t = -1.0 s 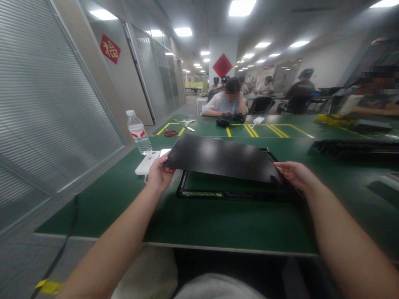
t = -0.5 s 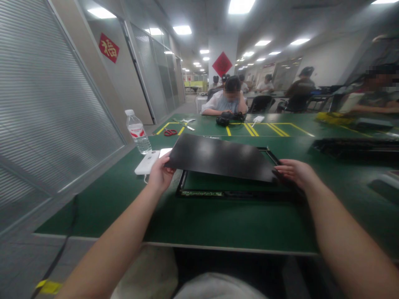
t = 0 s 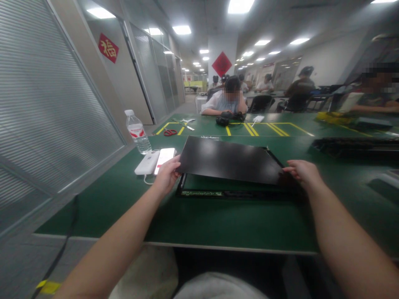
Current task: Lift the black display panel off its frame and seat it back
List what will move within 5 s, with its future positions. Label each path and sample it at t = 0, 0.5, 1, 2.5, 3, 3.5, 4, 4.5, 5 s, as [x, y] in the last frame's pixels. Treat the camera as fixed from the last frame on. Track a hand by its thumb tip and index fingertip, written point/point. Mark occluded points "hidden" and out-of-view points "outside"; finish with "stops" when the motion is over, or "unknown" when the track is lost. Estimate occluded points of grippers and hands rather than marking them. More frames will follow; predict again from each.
black display panel: [229, 159] [233, 161] stops
left hand: [181, 164]/[184, 156] [186, 167]/[190, 158] [187, 168]/[191, 158] [190, 173]/[194, 162] stops

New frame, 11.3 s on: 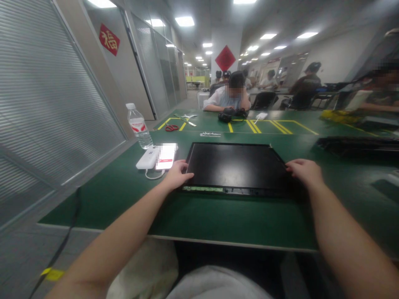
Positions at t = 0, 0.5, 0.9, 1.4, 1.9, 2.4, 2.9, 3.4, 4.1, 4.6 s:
left hand: [192, 175]/[191, 170] [192, 175]/[191, 170] [192, 176]/[191, 169] [191, 178]/[191, 170] [190, 181]/[191, 171] [190, 180]/[191, 172] [190, 180]/[191, 171] [190, 180]/[191, 171] [185, 177]/[189, 169] [183, 177]/[191, 169]

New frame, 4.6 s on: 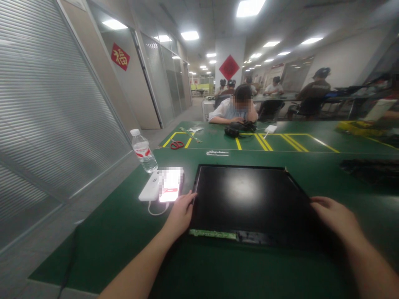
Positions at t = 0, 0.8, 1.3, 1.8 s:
left hand: [190, 206]/[198, 195] [192, 197]/[193, 188] [198, 195]/[194, 187] [197, 202]/[201, 192]

